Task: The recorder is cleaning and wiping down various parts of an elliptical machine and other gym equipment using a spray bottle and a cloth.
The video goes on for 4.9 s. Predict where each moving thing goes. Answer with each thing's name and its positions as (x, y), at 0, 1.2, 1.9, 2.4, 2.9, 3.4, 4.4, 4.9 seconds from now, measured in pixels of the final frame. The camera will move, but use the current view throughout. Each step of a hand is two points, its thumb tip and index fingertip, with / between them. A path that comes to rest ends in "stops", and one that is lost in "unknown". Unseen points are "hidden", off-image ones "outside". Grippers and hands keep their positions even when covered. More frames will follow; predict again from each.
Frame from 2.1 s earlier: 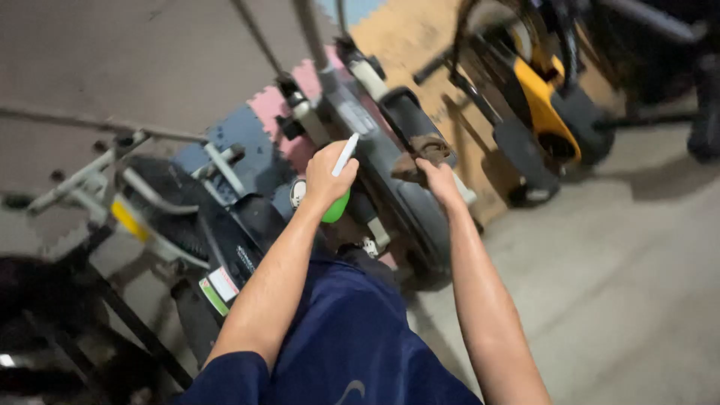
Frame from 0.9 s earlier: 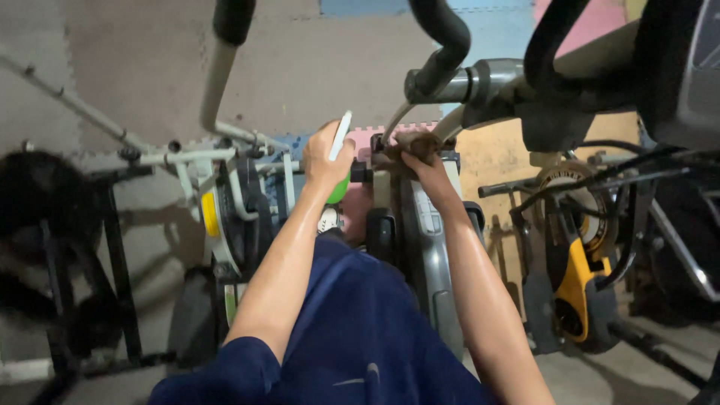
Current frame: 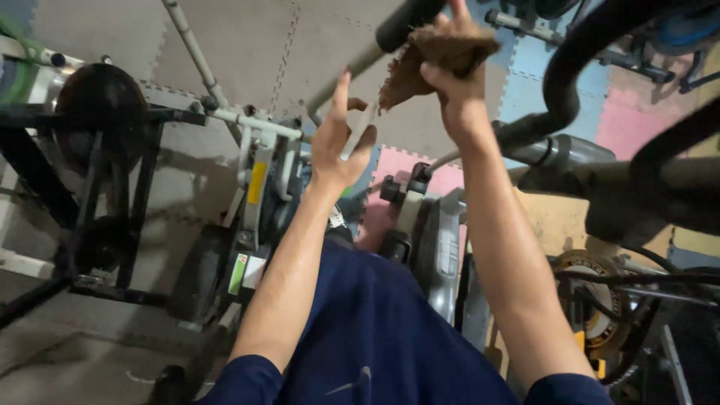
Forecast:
green spray bottle with white nozzle: (353, 152) (348, 139) (352, 110) (349, 81) (312, 55) (286, 3) outside outside
brown cleaning cloth: (433, 58) (404, 53) (411, 17) outside outside outside outside outside
bent light gray exercise bike handlebar with black foam grip: (380, 45) (373, 30) (374, 10) outside outside outside stops
left hand: (370, 133)/(340, 72) (354, 108)/(330, 52) (358, 80)/(335, 17) (364, 51)/outside (336, 19)/outside outside outside outside
right hand: (422, 73)/(455, 6) (418, 20)/(417, 16) unknown

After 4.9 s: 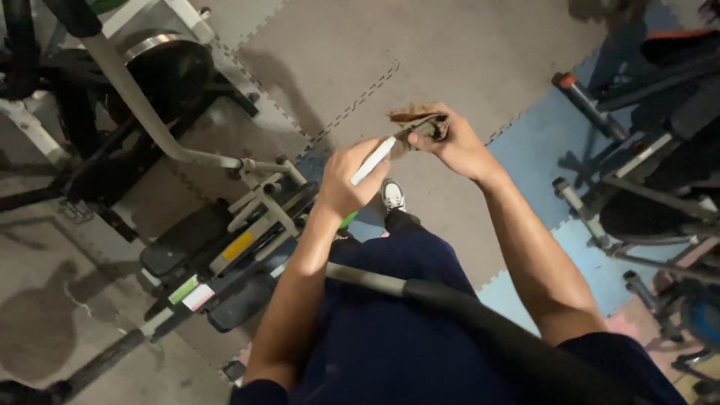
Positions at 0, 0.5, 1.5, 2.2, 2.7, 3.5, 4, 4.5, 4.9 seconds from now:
green spray bottle with white nozzle: (361, 185) (346, 186) (490, 398) outside outside outside outside (458, 400) (461, 390)
brown cleaning cloth: (420, 124) (380, 120) (396, 239) (457, 383) (438, 367) hidden hidden hidden hidden
left hand: (385, 161)/(393, 142) (357, 169)/(353, 151) (470, 391)/(444, 403) outside outside outside outside outside (431, 401)/outside
right hand: (410, 138)/(406, 116) (373, 144)/(358, 121) (402, 244)/(384, 234) (461, 379)/(445, 400) (418, 377)/(426, 385) (412, 396)/(426, 395) (399, 393)/(412, 389) (381, 382)/(392, 384) (380, 367)/(392, 367)

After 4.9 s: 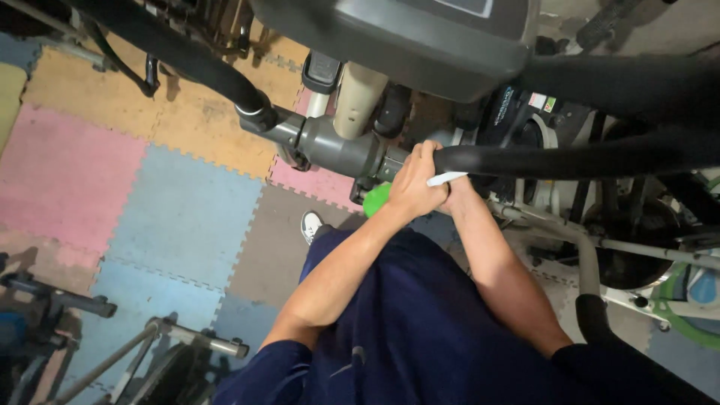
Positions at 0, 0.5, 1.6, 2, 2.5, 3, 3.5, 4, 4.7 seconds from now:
green spray bottle with white nozzle: (411, 190) (412, 193) (323, 221) (396, 210) (385, 224) (365, 226) (357, 230) (364, 244) (303, 237)
brown cleaning cloth: hidden hidden (388, 243) (421, 258) (490, 211) (452, 141) (515, 161) (395, 189) (363, 93)
left hand: (443, 171)/(440, 143) (439, 178)/(439, 141) (345, 218)/(355, 207) (422, 206)/(430, 190) (396, 217)/(401, 191) (375, 220)/(385, 192) (369, 225)/(382, 200) (378, 238)/(383, 216) (314, 226)/(314, 197)
right hand: (439, 145)/(427, 150) (448, 151)/(428, 153) (408, 236)/(424, 223) (426, 259)/(421, 247) (460, 209)/(485, 193) (407, 156)/(423, 137) (483, 177)/(489, 142) (402, 212)/(394, 190) (332, 132)/(329, 104)

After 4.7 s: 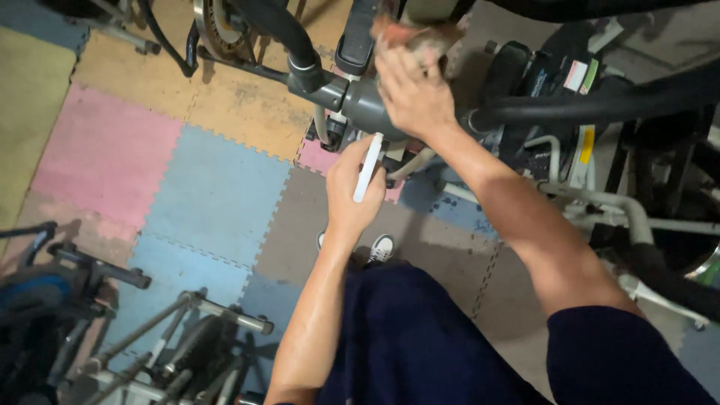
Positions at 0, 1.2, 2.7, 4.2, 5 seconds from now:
green spray bottle with white nozzle: (363, 175) (304, 184) (373, 174) (333, 240) (372, 251)
brown cleaning cloth: (419, 45) (375, 119) (412, 106) (346, 119) (413, 116)
left hand: (375, 165)/(375, 136) (315, 176)/(320, 151) (383, 167)/(383, 141) (339, 231)/(337, 210) (388, 242)/(392, 219)
right hand: (384, 87)/(385, 56) (376, 143)/(368, 123) (418, 88)/(417, 96) (355, 127)/(335, 110) (421, 126)/(429, 103)

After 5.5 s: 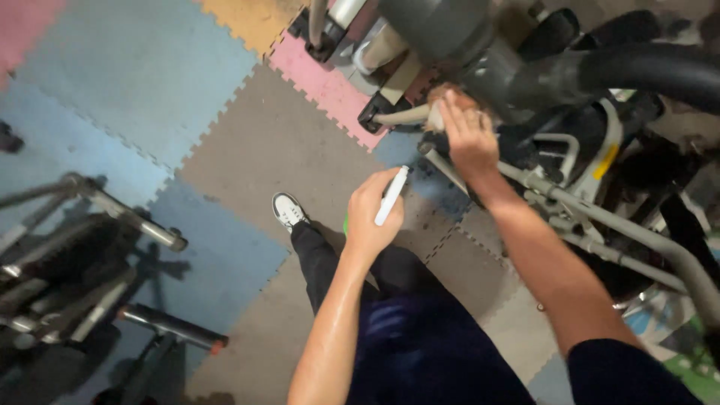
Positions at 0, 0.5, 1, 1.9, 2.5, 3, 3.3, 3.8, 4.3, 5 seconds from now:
green spray bottle with white nozzle: (377, 206) (353, 191) (340, 186) (346, 164) (344, 159) (340, 165) (337, 155) (329, 127) (326, 102) (325, 107)
brown cleaning cloth: (448, 110) (416, 111) (415, 110) (381, 107) (383, 110) (385, 128) (374, 106) (379, 78) (380, 81) (351, 64)
left hand: (393, 195)/(401, 168) (359, 187)/(358, 167) (357, 182)/(354, 160) (351, 159)/(347, 145) (350, 154)/(345, 141) (347, 158)/(342, 146) (344, 149)/(340, 135) (340, 122)/(336, 107) (339, 100)/(337, 82) (339, 104)/(340, 90)
right hand: (453, 125)/(446, 98) (395, 117)/(403, 104) (412, 120)/(410, 107) (362, 108)/(364, 93) (368, 116)/(372, 106) (378, 145)/(374, 137) (364, 119)/(354, 102) (374, 79)/(380, 76) (365, 60)/(371, 55) (362, 90)/(367, 82)

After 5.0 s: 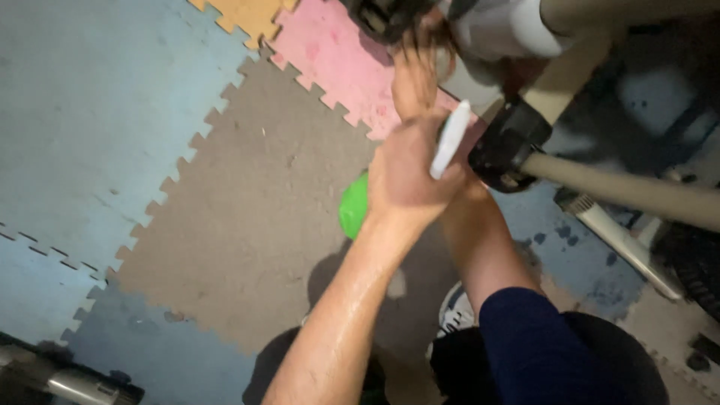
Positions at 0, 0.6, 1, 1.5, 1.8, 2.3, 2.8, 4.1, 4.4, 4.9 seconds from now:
green spray bottle with white nozzle: (407, 172) (414, 161) (403, 182) (403, 167) (408, 168) (432, 165) (437, 257) hidden hidden hidden
brown cleaning cloth: (433, 51) (449, 51) (465, 51) (560, 41) (487, 69) (479, 77) (513, 76) hidden hidden outside
left hand: (451, 162)/(455, 120) (454, 127)/(455, 102) (439, 148)/(444, 116) (439, 141)/(446, 103) (446, 139)/(455, 97) (466, 151)/(476, 105) (474, 236)/(483, 186) unknown
right hand: (456, 103)/(468, 86) (469, 46)/(480, 15) (450, 55)/(446, 25) (498, 88)/(508, 47) (450, 100)/(456, 64) (522, 72)/(509, 53) (608, 33)/(585, 8) unknown

